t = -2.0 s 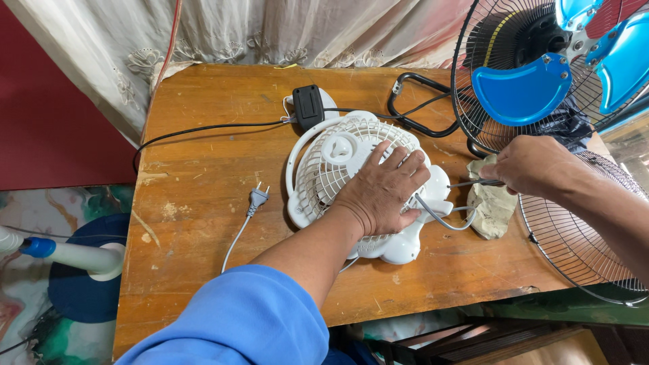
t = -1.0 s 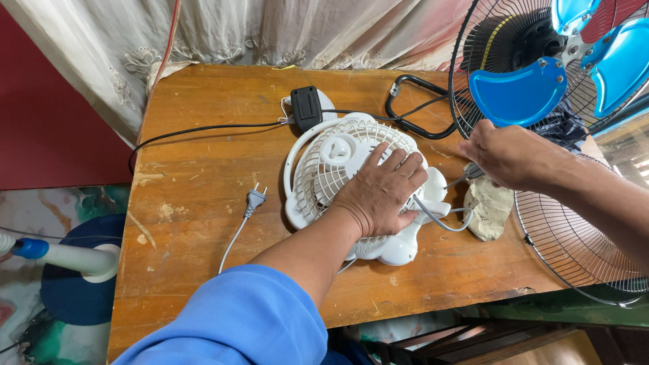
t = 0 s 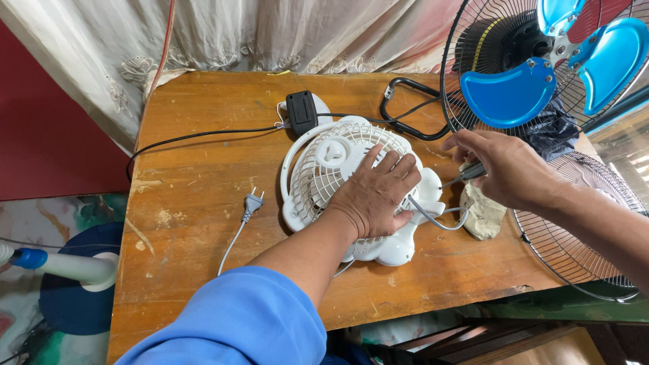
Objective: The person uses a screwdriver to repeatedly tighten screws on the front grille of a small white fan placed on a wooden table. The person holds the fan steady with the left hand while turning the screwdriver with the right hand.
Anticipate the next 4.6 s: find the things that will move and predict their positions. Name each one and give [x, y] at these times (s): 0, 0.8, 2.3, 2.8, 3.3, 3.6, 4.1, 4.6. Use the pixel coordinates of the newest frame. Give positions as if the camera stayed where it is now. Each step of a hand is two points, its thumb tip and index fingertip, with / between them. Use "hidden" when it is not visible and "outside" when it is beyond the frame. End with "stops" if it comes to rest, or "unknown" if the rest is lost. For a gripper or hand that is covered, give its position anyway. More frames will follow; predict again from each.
small white plastic fan: [357, 190] [358, 191] [357, 190] [359, 190] [358, 187] [359, 188] [357, 210] [365, 220]
black-handled screwdriver: [467, 175] [469, 175] [469, 178] [469, 175] [471, 174] [474, 185] [490, 195] [471, 173]
left hand: [409, 218]/[416, 173] [408, 218]/[414, 174] [408, 218]/[414, 172] [408, 218]/[414, 172] [409, 216]/[415, 172] [421, 168]/[399, 139] [417, 203]/[400, 155] [423, 215]/[410, 165]
right hand: [464, 174]/[438, 136] [470, 181]/[448, 129] [471, 160]/[478, 132] [451, 189]/[466, 130] [483, 175]/[463, 147] [475, 178]/[485, 160] [498, 190]/[507, 197] [477, 172]/[481, 183]

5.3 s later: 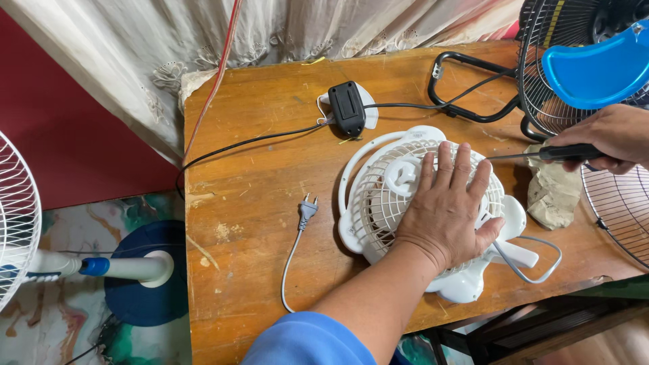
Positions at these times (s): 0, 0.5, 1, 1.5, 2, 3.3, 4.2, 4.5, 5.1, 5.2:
black-handled screwdriver: [542, 154] [538, 153] [532, 151] [520, 146] [517, 147] [518, 171] [513, 160] [512, 148] [524, 157] [524, 158]
left hand: [501, 221]/[485, 158] [501, 218]/[484, 158] [501, 218]/[484, 160] [502, 220]/[489, 164] [500, 224]/[483, 169] [493, 234]/[495, 181] [483, 237]/[487, 185] stops
right hand: [559, 143]/[552, 156] [550, 142]/[549, 158] [542, 137]/[546, 155] [525, 133]/[547, 153] [513, 134]/[530, 150] [516, 162]/[539, 174] [505, 152]/[502, 119] [506, 157]/[491, 122] [513, 168]/[526, 139] [517, 168]/[525, 143]

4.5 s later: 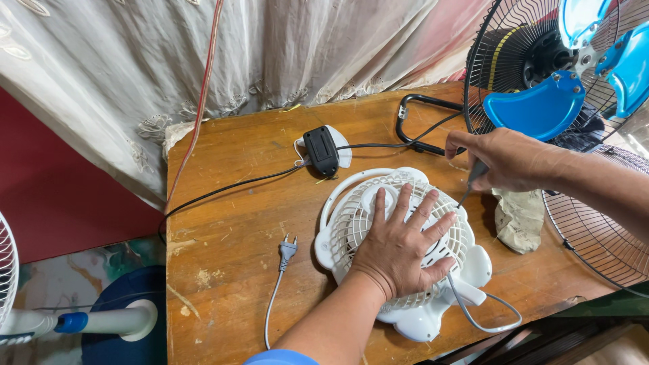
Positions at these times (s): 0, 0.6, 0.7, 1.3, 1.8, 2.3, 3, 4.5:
black-handled screwdriver: [474, 177] [484, 186] [485, 186] [481, 194] [486, 187] [481, 192] stops
right hand: [469, 186]/[453, 155] [476, 196]/[485, 169] [479, 197]/[485, 173] [490, 205]/[489, 180] [491, 198]/[484, 178] [481, 189]/[479, 163] [479, 186]/[480, 162] [485, 190]/[460, 161]

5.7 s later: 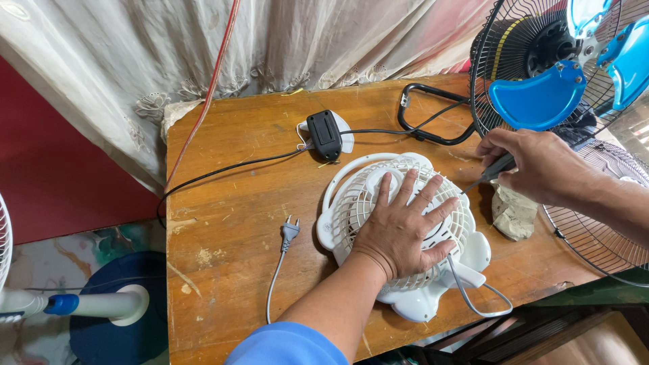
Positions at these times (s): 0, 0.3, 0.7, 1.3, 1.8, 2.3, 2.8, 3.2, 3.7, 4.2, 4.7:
right hand: [493, 174]/[482, 148] [492, 160]/[499, 143] [488, 179]/[486, 144] [489, 172]/[484, 149] [493, 172]/[490, 142] [490, 166]/[506, 152] [479, 170]/[502, 133] [505, 178]/[469, 150] [482, 184]/[463, 146] [486, 181]/[469, 143] [482, 189]/[478, 153]

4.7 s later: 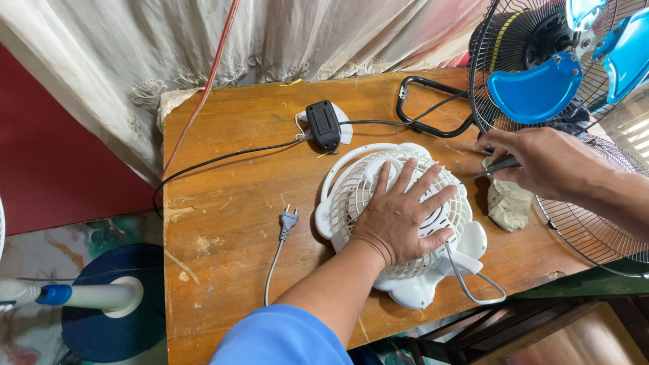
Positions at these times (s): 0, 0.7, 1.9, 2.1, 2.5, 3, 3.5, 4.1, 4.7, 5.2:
small white plastic fan: [398, 223] [412, 217] [412, 193] [411, 190] [430, 195] [422, 183] [417, 183] [417, 197] [423, 197] [422, 193]
black-handled screwdriver: [491, 169] [485, 179] [489, 210] [498, 219] [467, 240] [469, 245] [459, 237] [497, 220] [507, 236] [492, 214]
left hand: [454, 233]/[457, 185] [344, 227]/[345, 223] [399, 249]/[366, 226] [398, 247]/[373, 227] [437, 220]/[412, 195] [417, 197]/[406, 181] [409, 204]/[397, 182] [429, 168]/[414, 128] [468, 224]/[471, 165] [465, 224]/[464, 159]
right hand: [482, 178]/[478, 143] [477, 203]/[480, 194] [464, 228]/[466, 231] [468, 230]/[470, 230] [448, 246]/[440, 245] [467, 224]/[441, 223] [441, 231]/[426, 234] [474, 224]/[481, 240] [515, 237]/[516, 252] [501, 209]/[494, 228]

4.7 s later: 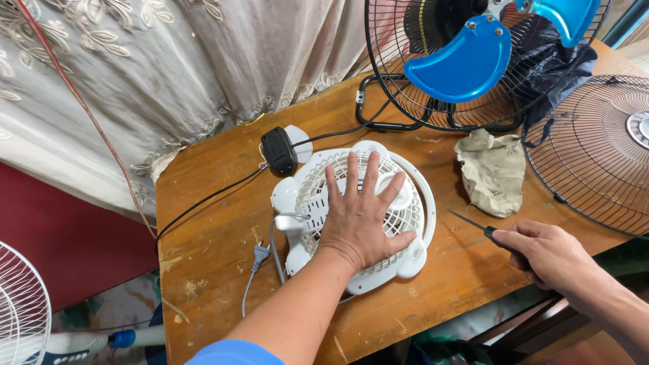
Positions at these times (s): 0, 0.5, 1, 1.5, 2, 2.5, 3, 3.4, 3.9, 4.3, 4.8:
black-handled screwdriver: [490, 233] [462, 212] [459, 210] [458, 203] [449, 188] [444, 171] [431, 182] [436, 182] [489, 238] [479, 232] [476, 228]
left hand: [414, 235]/[402, 169] [411, 236]/[392, 164] [410, 232]/[390, 164] [412, 230]/[391, 162] [408, 234]/[392, 169] [408, 232]/[397, 173] stops
right hand: [497, 234]/[506, 252] [469, 205]/[468, 228] [470, 206]/[466, 230] [471, 193]/[464, 220] [457, 178]/[458, 196] [445, 184]/[436, 158] [429, 189]/[406, 158] [440, 189]/[419, 157] [509, 232]/[498, 257] [499, 229]/[480, 251] [498, 224]/[482, 248]

